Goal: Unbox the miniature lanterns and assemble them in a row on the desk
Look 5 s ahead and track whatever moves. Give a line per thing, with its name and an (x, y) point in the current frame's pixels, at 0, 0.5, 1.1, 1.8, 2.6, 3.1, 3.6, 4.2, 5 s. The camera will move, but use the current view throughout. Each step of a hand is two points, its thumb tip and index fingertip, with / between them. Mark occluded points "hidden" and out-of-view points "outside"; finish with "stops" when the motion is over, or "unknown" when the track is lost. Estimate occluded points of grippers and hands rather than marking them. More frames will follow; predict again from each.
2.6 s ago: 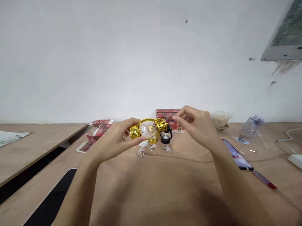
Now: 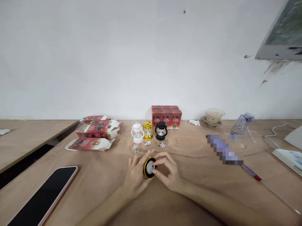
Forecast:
gold miniature lantern: (150, 167) (149, 172) (147, 168) (149, 169) (150, 173) (148, 168) (148, 169) (150, 171) (149, 168)
small white battery cover: (151, 167) (149, 174) (147, 168) (152, 169) (153, 174) (151, 169) (150, 169) (152, 170) (181, 142)
left hand: (149, 168)/(150, 150) (154, 173)/(150, 155) (154, 173)/(149, 155) (153, 172)/(153, 158) (157, 175)/(153, 164) (154, 171)/(149, 160) (154, 170)/(149, 161) (157, 173)/(151, 162) (156, 173)/(149, 161)
right hand: (154, 170)/(153, 168) (157, 169)/(155, 172) (173, 140)/(173, 141) (156, 170)/(153, 168) (155, 169)/(156, 172) (155, 170)/(151, 165) (158, 170)/(151, 166) (157, 167)/(157, 170) (175, 140)/(175, 140)

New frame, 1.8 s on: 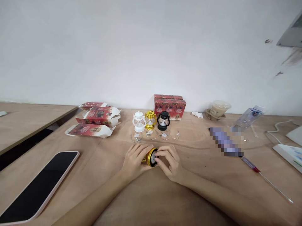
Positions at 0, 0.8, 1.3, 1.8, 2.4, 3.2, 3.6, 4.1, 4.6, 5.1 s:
small white battery cover: (154, 158) (155, 162) (153, 157) (153, 158) (155, 158) (183, 133) (186, 133) stops
right hand: (158, 159)/(155, 157) (156, 158)/(157, 160) (157, 159)/(153, 154) (160, 158)/(152, 155) (159, 156)/(158, 159) (177, 130)/(177, 131) (156, 160)/(154, 161) (155, 160)/(153, 160) (156, 160)/(155, 162) (156, 161)/(155, 162)

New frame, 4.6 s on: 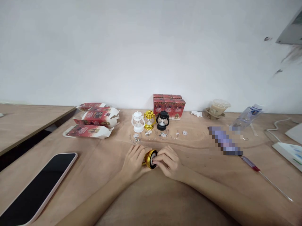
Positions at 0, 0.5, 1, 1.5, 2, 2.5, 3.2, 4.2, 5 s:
gold miniature lantern: (150, 159) (150, 159) (150, 159) (149, 158) (149, 158) (149, 156) (149, 156) (147, 154) (145, 151)
small white battery cover: (185, 132) (185, 132) (185, 132) (185, 132) (185, 132) (184, 132) (183, 132) (177, 135) (177, 135)
left hand: (154, 160)/(152, 151) (155, 160)/(152, 152) (155, 160)/(152, 151) (154, 160)/(151, 150) (155, 160)/(151, 150) (157, 162)/(149, 149) (156, 161)/(149, 149) (152, 162)/(162, 162) (149, 156)/(157, 153)
right hand: (155, 161)/(154, 163) (155, 161)/(154, 163) (156, 160)/(155, 162) (156, 160)/(153, 161) (155, 162)/(153, 162) (173, 132)/(173, 135) (184, 134)/(180, 129) (155, 155)/(151, 155) (177, 133)/(175, 134)

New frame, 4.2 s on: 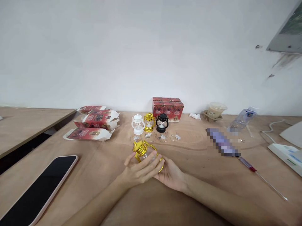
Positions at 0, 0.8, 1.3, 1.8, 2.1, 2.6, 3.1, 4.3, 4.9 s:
gold miniature lantern: (147, 156) (145, 153) (147, 152) (148, 154) (150, 155) (159, 167) (159, 166) (172, 122) (172, 122)
small white battery cover: (178, 137) (178, 137) (178, 137) (178, 137) (176, 133) (171, 137) stops
left hand: (153, 163)/(162, 163) (149, 158)/(157, 154) (150, 158)/(158, 156) (151, 160)/(160, 159) (152, 161)/(160, 160) (162, 180)/(168, 183) (163, 182)/(169, 183) (155, 168)/(159, 168) (155, 168)/(159, 168)
right hand: (155, 157)/(151, 157) (176, 135)/(174, 136) (174, 139)/(171, 139) unknown

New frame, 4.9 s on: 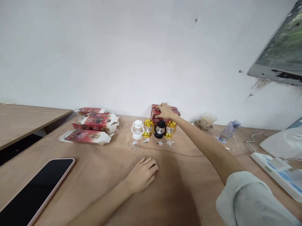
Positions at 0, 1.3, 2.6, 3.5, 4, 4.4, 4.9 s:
red lantern box: (157, 115) (153, 152) (160, 156) (165, 157) (170, 164) (166, 162) (169, 162)
left hand: (153, 173)/(157, 173) (144, 148)/(143, 145) (152, 169)/(149, 151) (156, 172)/(162, 166) (157, 176)/(166, 170) (151, 166)/(155, 152) (159, 171)/(159, 159)
right hand: (156, 116)/(157, 110) (179, 145)/(174, 140) (169, 150)/(168, 150) (188, 121)/(187, 123) (173, 164)/(167, 137) (167, 168)/(170, 153) (170, 169)/(168, 161)

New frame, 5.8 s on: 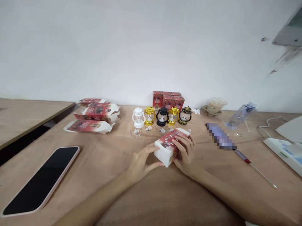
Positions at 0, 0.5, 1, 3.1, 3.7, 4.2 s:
red lantern box: (170, 147) (171, 143) (172, 144) (157, 156) (157, 141) (105, 94)
left hand: (161, 164)/(158, 148) (158, 164)/(155, 160) (153, 154)/(152, 147) (165, 179)/(161, 155) (155, 149)/(149, 140) (105, 88)/(83, 87)
right hand: (173, 153)/(173, 141) (177, 151)/(173, 142) (175, 152)/(168, 146) (165, 155)/(167, 129) (172, 140)/(170, 143) (172, 145)/(170, 152)

